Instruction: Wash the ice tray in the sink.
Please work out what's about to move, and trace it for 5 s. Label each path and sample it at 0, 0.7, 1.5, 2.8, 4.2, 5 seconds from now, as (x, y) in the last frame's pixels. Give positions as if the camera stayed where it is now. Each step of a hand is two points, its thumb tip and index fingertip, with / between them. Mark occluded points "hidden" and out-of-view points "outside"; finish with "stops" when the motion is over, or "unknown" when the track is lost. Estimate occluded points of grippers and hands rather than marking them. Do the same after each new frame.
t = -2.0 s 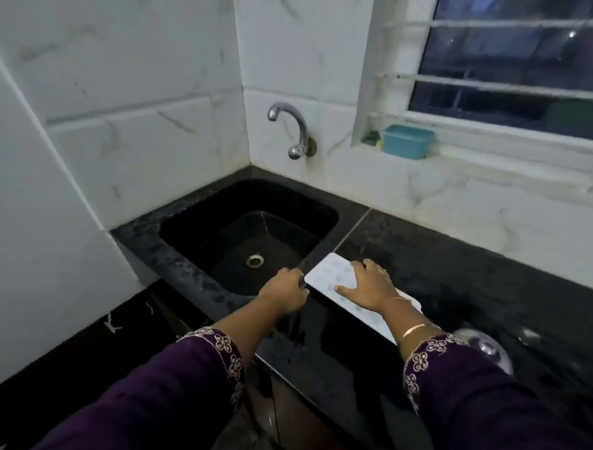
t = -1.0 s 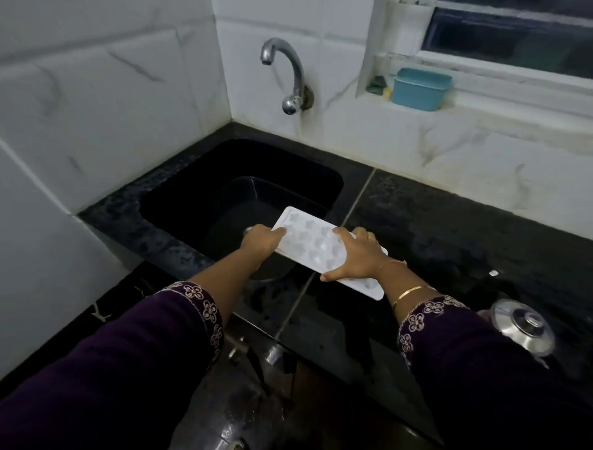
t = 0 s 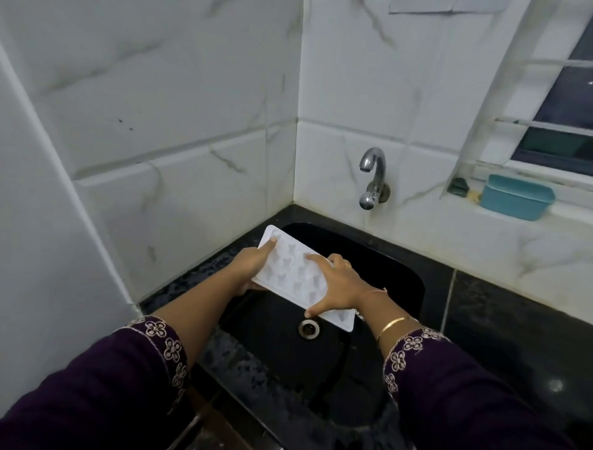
white ice cube tray: (306, 276) (306, 255) (321, 248) (366, 249) (369, 252) (365, 244)
left hand: (277, 236)/(276, 256) (288, 214)/(285, 235) (301, 208)/(300, 227) (336, 210)/(339, 226) (343, 213)/(347, 228) (342, 208)/(347, 223)
right hand: (306, 314)/(307, 254) (360, 197)/(365, 208) (365, 192)/(368, 202) (346, 220)/(338, 222) (353, 215)/(347, 225) (349, 213)/(342, 219)

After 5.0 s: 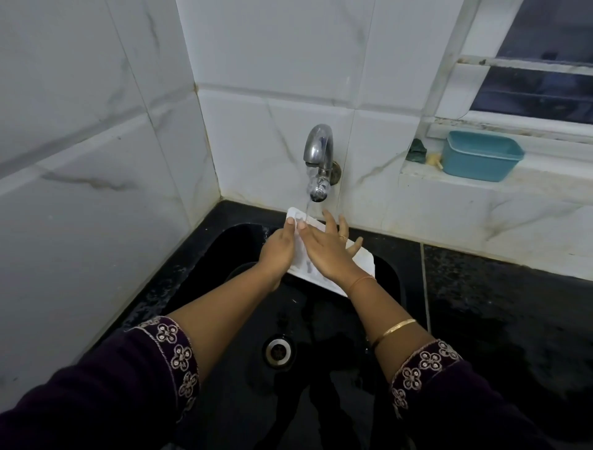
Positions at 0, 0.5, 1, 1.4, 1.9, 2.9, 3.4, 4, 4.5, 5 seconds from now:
white ice cube tray: (329, 254) (327, 265) (327, 262) (326, 257) (320, 252) (319, 243) (323, 246) (319, 247) (322, 252) (308, 246)
left hand: (290, 215)/(300, 228) (289, 215)/(299, 233) (287, 217)/(297, 235) (270, 217)/(283, 241) (286, 221)/(291, 238) (277, 205)/(285, 236) (279, 205)/(283, 237) (279, 207)/(283, 238) (278, 213)/(285, 244) (261, 210)/(268, 240)
right hand: (301, 222)/(292, 227) (315, 217)/(297, 225) (318, 207)/(292, 230) (305, 228)/(297, 236) (299, 237)/(295, 234) (308, 231)/(296, 221) (312, 222)/(298, 226) (311, 230)/(296, 228) (310, 229)/(300, 234) (323, 234)/(306, 234)

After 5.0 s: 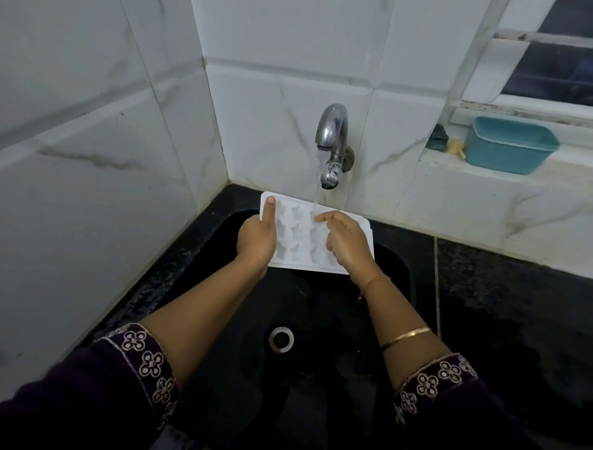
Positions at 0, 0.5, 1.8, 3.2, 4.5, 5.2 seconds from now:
white ice cube tray: (316, 236) (316, 239) (313, 238) (295, 241) stops
left hand: (268, 195)/(275, 228) (268, 199)/(273, 231) (263, 198)/(270, 233) (244, 201)/(250, 239) (247, 206)/(249, 244) (256, 205)/(247, 237)
right hand: (333, 223)/(315, 223) (322, 219)/(310, 221) (314, 220)/(304, 215) (318, 231)/(305, 226) (312, 224)/(303, 222) (312, 226)/(302, 217)

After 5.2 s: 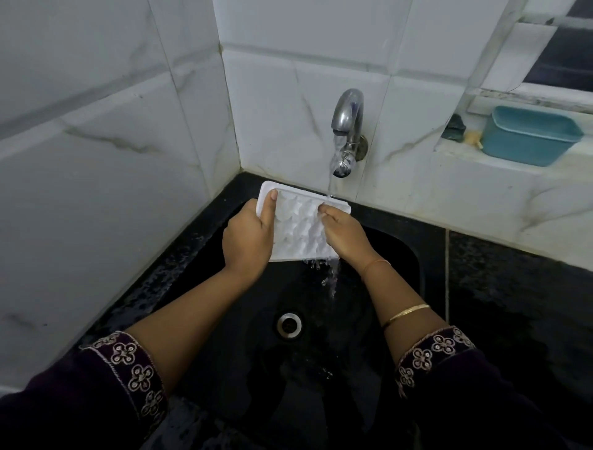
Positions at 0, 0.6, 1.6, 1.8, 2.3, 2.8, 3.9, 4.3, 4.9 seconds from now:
white ice cube tray: (303, 225) (307, 229) (298, 233) (290, 229) (292, 234) (288, 232) (276, 230) (272, 232) (276, 238)
left hand: (270, 188)/(261, 221) (268, 191)/(266, 227) (244, 194)/(251, 233) (237, 189)/(247, 226) (238, 194)/(248, 232) (235, 190)/(246, 226) (220, 188)/(230, 226) (213, 189)/(223, 226) (215, 195)/(225, 231)
right hand: (324, 212)/(314, 204) (332, 214)/(318, 212) (333, 211)/(324, 226) (327, 212)/(316, 211) (326, 211)/(317, 212) (324, 218)/(314, 212) (345, 210)/(332, 215) (318, 213)/(307, 222) (322, 216)/(319, 233)

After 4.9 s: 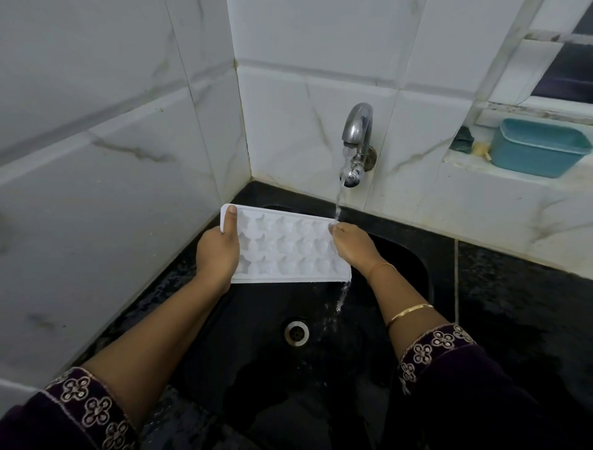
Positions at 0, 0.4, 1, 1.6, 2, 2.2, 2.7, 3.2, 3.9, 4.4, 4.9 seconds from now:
white ice cube tray: (286, 246) (284, 243) (284, 241) (303, 247) (344, 237) (367, 232) (368, 232) (359, 229) (364, 230) (363, 230) (343, 232)
left hand: (229, 203)/(237, 238) (226, 202)/(235, 236) (226, 199)/(236, 234) (253, 198)/(260, 229) (319, 185)/(320, 213) (341, 180)/(339, 209) (338, 182)/(334, 207) (329, 181)/(328, 208) (330, 180)/(330, 207) (327, 182)/(326, 209) (305, 186)/(306, 213)
right hand: (331, 225)/(329, 241) (330, 225)/(318, 231) (332, 229)/(322, 224) (351, 236)/(346, 248) (363, 221)/(355, 225) (360, 227)/(342, 220) (344, 211)/(330, 215) (349, 220)/(329, 213) (346, 219)/(329, 211) (339, 218)/(325, 213) (355, 219)/(339, 222)

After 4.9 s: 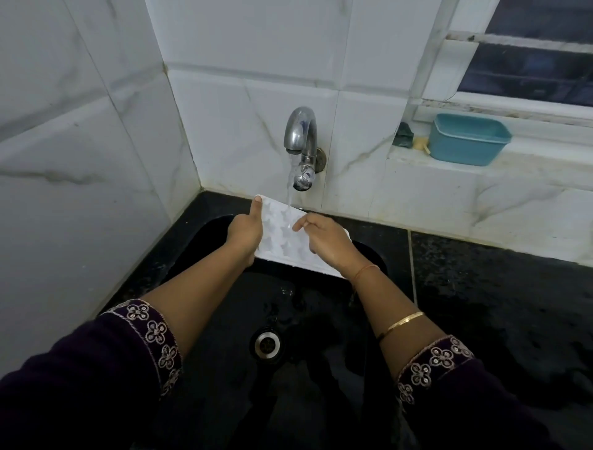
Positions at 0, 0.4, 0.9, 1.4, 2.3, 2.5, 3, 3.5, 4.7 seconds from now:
white ice cube tray: (300, 238) (302, 236) (306, 236) (303, 233) (304, 236) (302, 239) (286, 234) (290, 235) (291, 235)
left hand: (255, 195)/(260, 222) (255, 194)/(263, 225) (254, 198)/(261, 223) (253, 193)/(258, 220) (249, 198)/(259, 229) (248, 198)/(257, 229) (232, 197)/(243, 229) stops
right hand: (310, 224)/(294, 229) (293, 233)/(279, 234) (293, 234)/(280, 233) (290, 234)/(280, 231) (289, 237)/(278, 234) (290, 239)/(277, 237) (303, 230)/(290, 235) (293, 234)/(287, 245) (294, 239)/(287, 245)

